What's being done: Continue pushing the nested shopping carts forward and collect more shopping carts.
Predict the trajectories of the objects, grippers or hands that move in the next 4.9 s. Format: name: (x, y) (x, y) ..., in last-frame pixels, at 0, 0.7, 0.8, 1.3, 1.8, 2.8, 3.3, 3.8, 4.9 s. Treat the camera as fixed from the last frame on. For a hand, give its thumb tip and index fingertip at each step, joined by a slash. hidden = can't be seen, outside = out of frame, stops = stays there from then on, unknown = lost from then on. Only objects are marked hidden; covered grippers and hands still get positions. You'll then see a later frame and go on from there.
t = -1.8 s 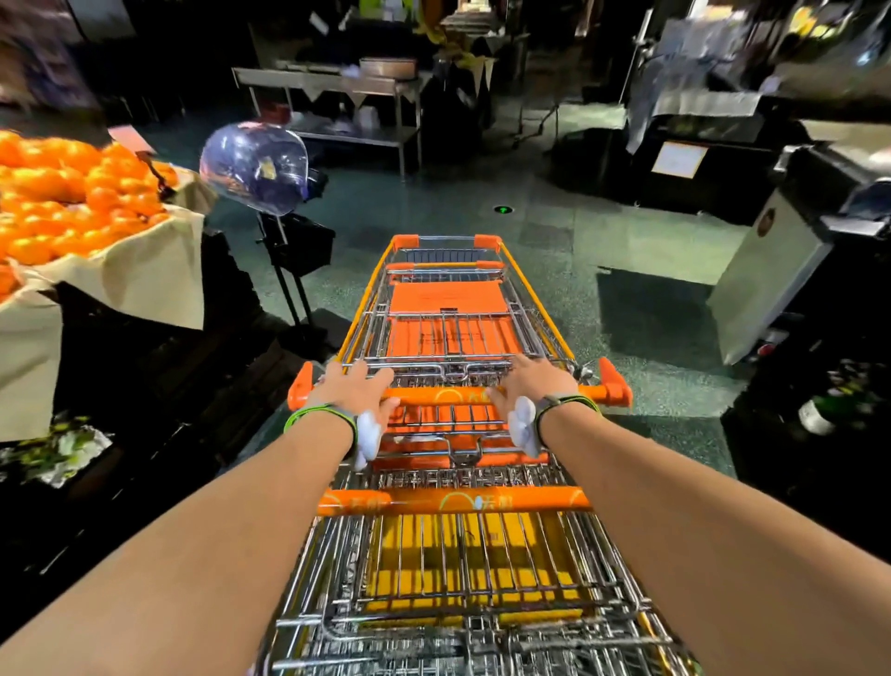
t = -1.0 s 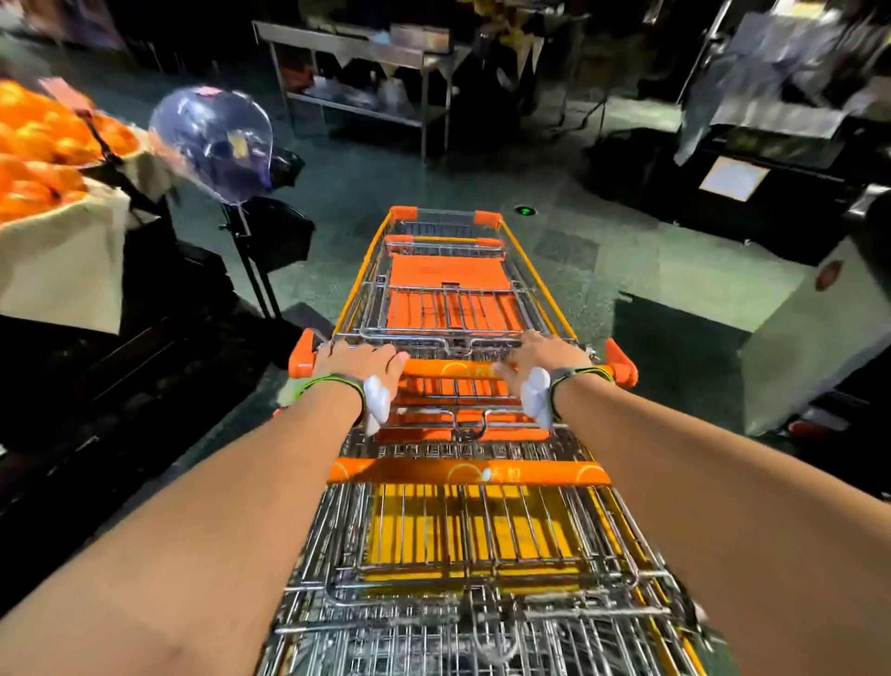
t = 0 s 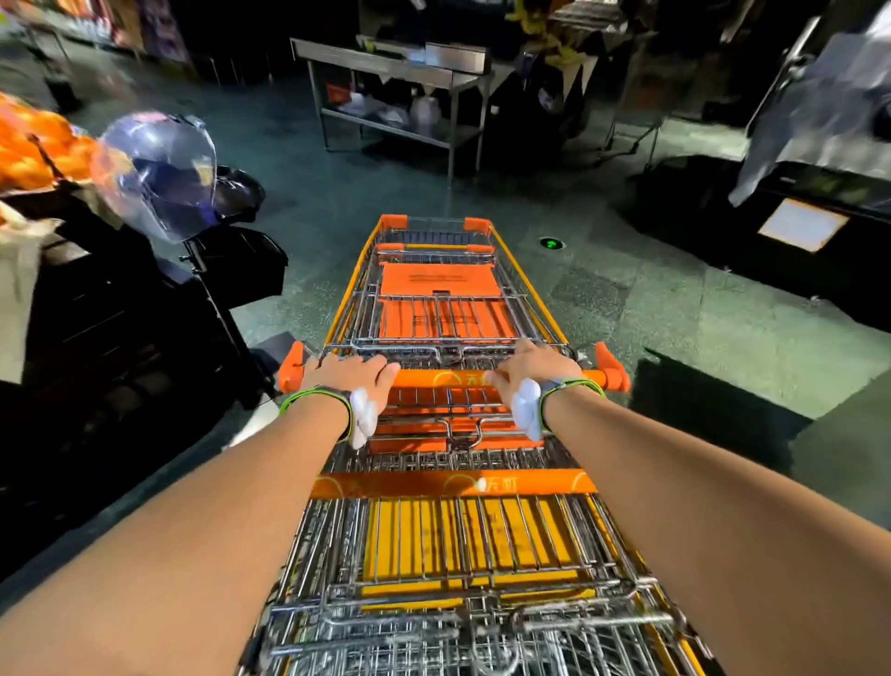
row of nested shopping carts: (448, 425) (504, 332) (508, 326) (527, 291) (536, 260) (534, 197) (531, 180) (524, 158) (500, 130)
left hand: (369, 400)/(385, 363) (454, 302)/(448, 292) (458, 302)/(452, 284) (474, 266)/(470, 248) (506, 218)/(483, 231) (506, 166)/(495, 181) (507, 150)/(495, 160) (501, 132)/(490, 141) (481, 106)/(470, 116)
right hand: (493, 379)/(516, 384) (540, 294)/(542, 289) (544, 289)/(544, 281) (557, 261)/(555, 256) (566, 242)/(558, 232) (547, 172)/(548, 177) (540, 158)/(542, 162) (531, 137)/(530, 140) (505, 111)/(506, 115)

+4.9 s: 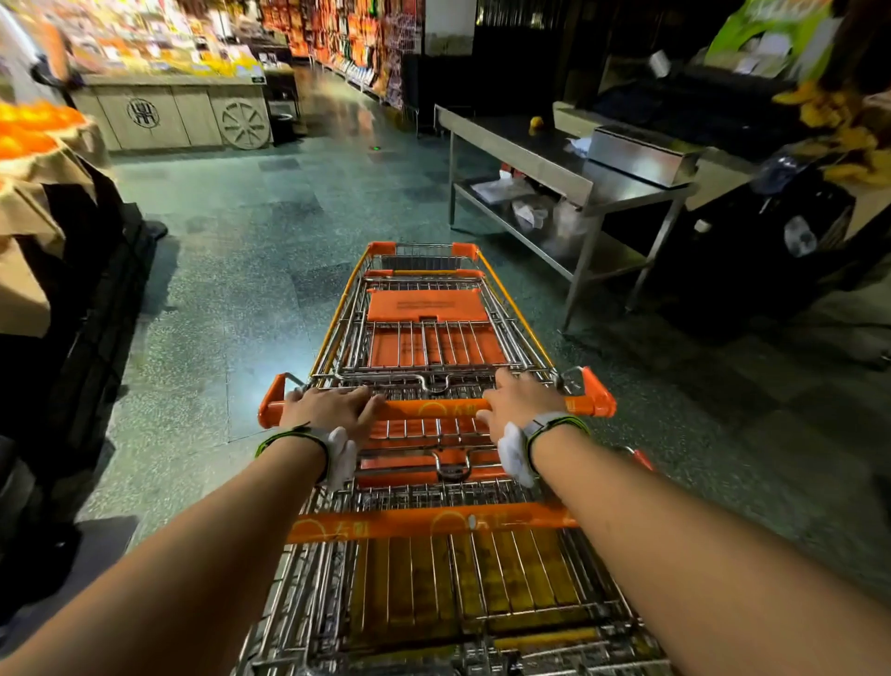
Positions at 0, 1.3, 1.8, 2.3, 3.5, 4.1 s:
row of nested shopping carts: (434, 463) (465, 333) (473, 349) (489, 387) (533, 438) (522, 464)
left hand: (383, 392)/(376, 389) (434, 280)/(416, 300) (434, 294)/(427, 307) (448, 326)/(437, 339) (504, 361)/(494, 372) (478, 394)/(497, 386)
right hand: (479, 409)/(498, 407) (506, 300)/(518, 302) (514, 318)/(529, 319) (545, 353)/(553, 357) (589, 410)/(626, 405) (590, 446)/(621, 452)

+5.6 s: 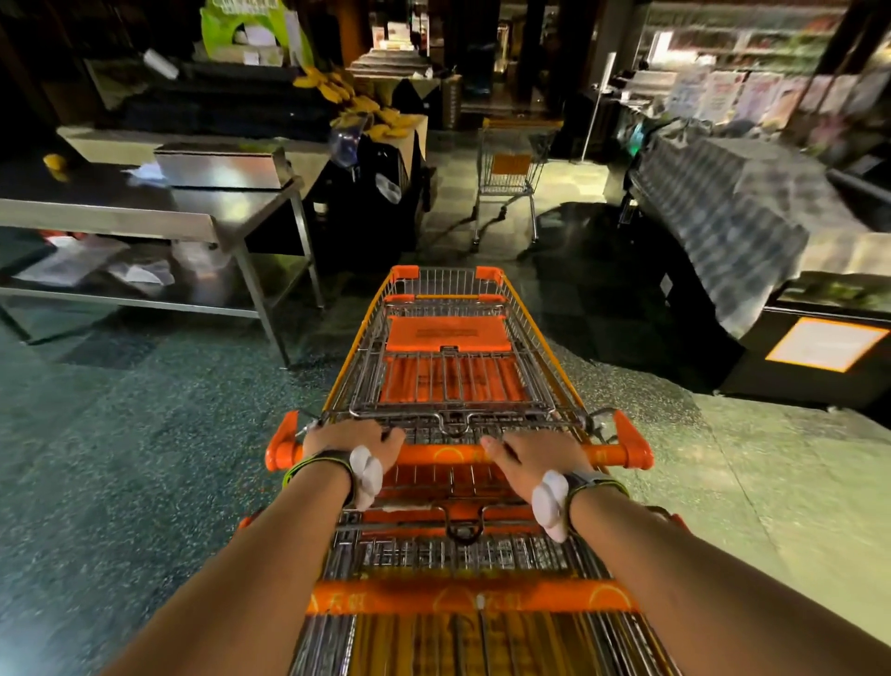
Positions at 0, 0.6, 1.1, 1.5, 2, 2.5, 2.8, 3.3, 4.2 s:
row of nested shopping carts: (452, 516) (472, 441) (489, 375) (496, 330) (499, 283) (502, 246) (506, 229) (513, 204) (524, 186)
left hand: (362, 456)/(383, 449) (408, 378)/(417, 372) (457, 299)/(445, 314) (455, 268)/(461, 271) (462, 228)/(468, 232) (476, 194)/(475, 199) (487, 178)/(480, 189) (498, 159)/(493, 165) (512, 145)/(504, 153)
right hand: (478, 438)/(511, 461) (503, 364)/(531, 391) (519, 294)/(536, 322) (524, 254)/(532, 276) (521, 215)/(527, 236) (521, 186)/(530, 203) (522, 174)/(531, 190) (528, 153)/(534, 170) (537, 140)/(543, 153)

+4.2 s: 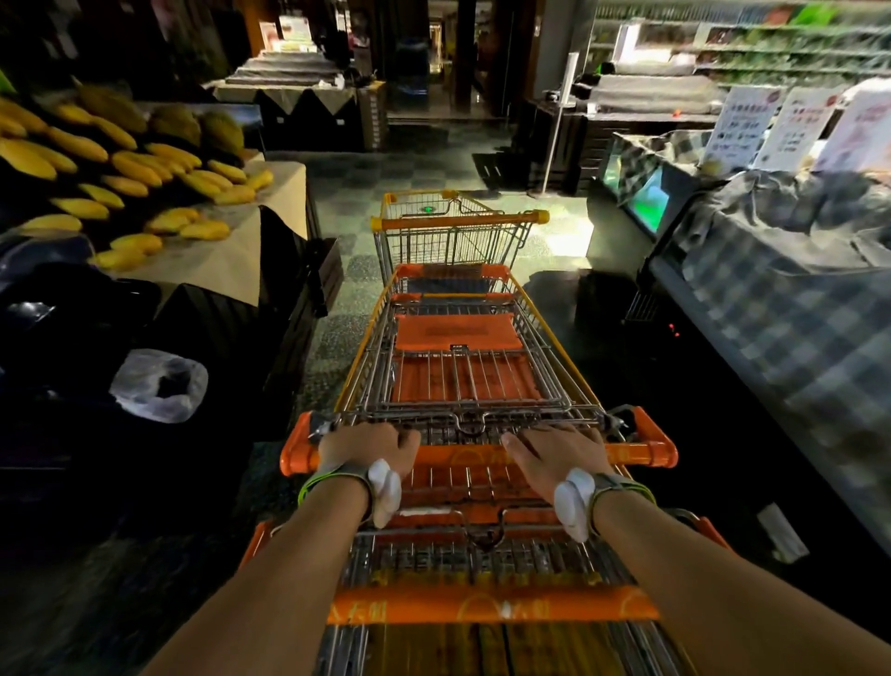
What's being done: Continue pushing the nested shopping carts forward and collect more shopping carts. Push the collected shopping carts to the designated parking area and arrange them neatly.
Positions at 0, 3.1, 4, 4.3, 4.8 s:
row of nested shopping carts: (471, 523) (568, 504) stops
yellow-trimmed shopping cart: (448, 240) (447, 238) (439, 253) (436, 259) (439, 274)
left hand: (410, 429)/(384, 464) (414, 240)/(412, 232) (406, 261)/(397, 259) (407, 271)/(387, 271) (412, 298)/(403, 311)
right hand: (503, 429)/(528, 464) (397, 321)/(431, 302) (392, 326)/(429, 312) (390, 336)/(425, 318) (400, 354)/(421, 335)

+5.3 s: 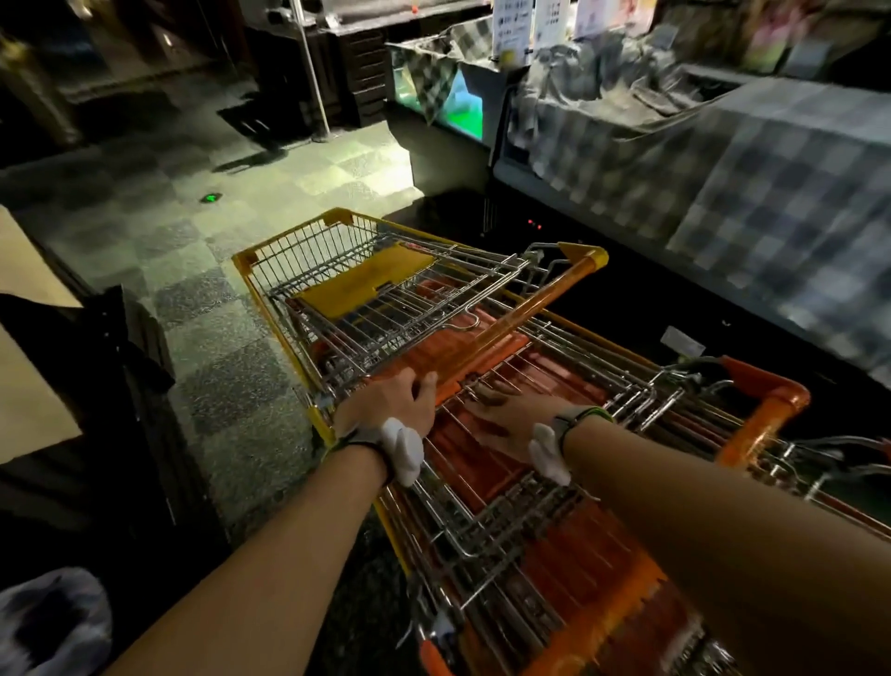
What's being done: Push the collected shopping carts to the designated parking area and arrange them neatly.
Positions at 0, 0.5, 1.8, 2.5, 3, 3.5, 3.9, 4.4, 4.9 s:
row of nested shopping carts: (585, 537) (585, 537) (585, 537) (585, 537) (585, 537) hidden hidden hidden outside
yellow-trimmed shopping cart: (390, 295) (413, 354) (510, 417) (525, 445) (525, 445) (659, 550) (778, 568) (744, 545) (670, 458)
left hand: (433, 371)/(410, 392) (461, 441)/(416, 423) (510, 530)/(435, 455) outside unknown
right hand: (479, 439)/(464, 402) (602, 472)/(585, 449) outside/(811, 595) outside unknown

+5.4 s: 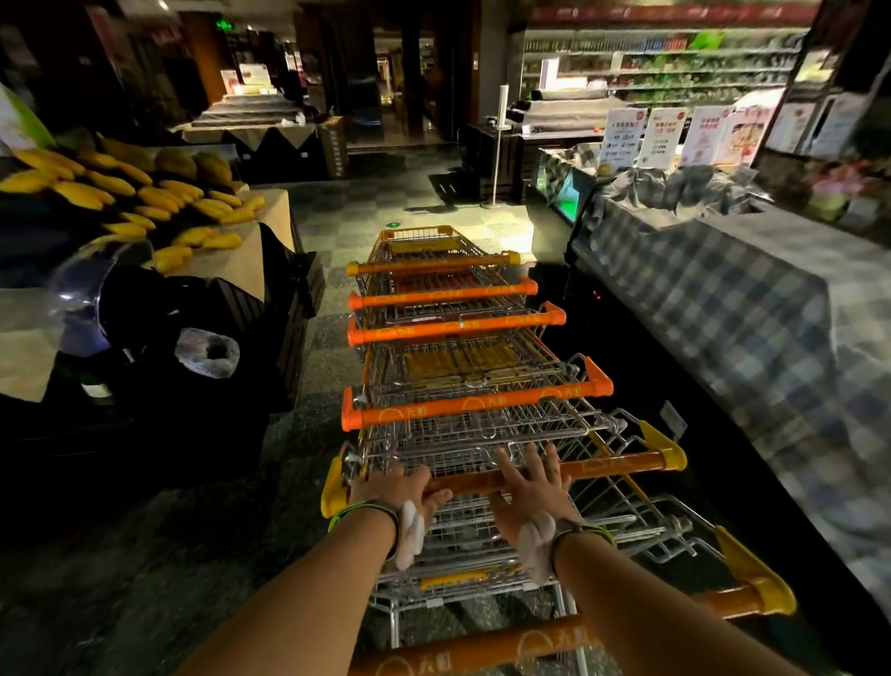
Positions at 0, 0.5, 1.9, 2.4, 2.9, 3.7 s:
row of nested shopping carts: (471, 404) (483, 367) (495, 308) (495, 286) (492, 264) (487, 234)
yellow-trimmed shopping cart: (429, 252) (442, 236) (462, 208) (462, 194) (462, 183) (462, 168)
left hand: (445, 493)/(416, 481) (489, 422)/(437, 446) (474, 329)/(479, 310) (463, 315)/(474, 303) (469, 287)/(481, 280) (471, 246)/(475, 246)
right hand: (491, 488)/(500, 440) (495, 420)/(505, 387) (564, 303)/(583, 317) (557, 272)/(576, 284) (548, 244)/(563, 257) (532, 215)/(544, 226)

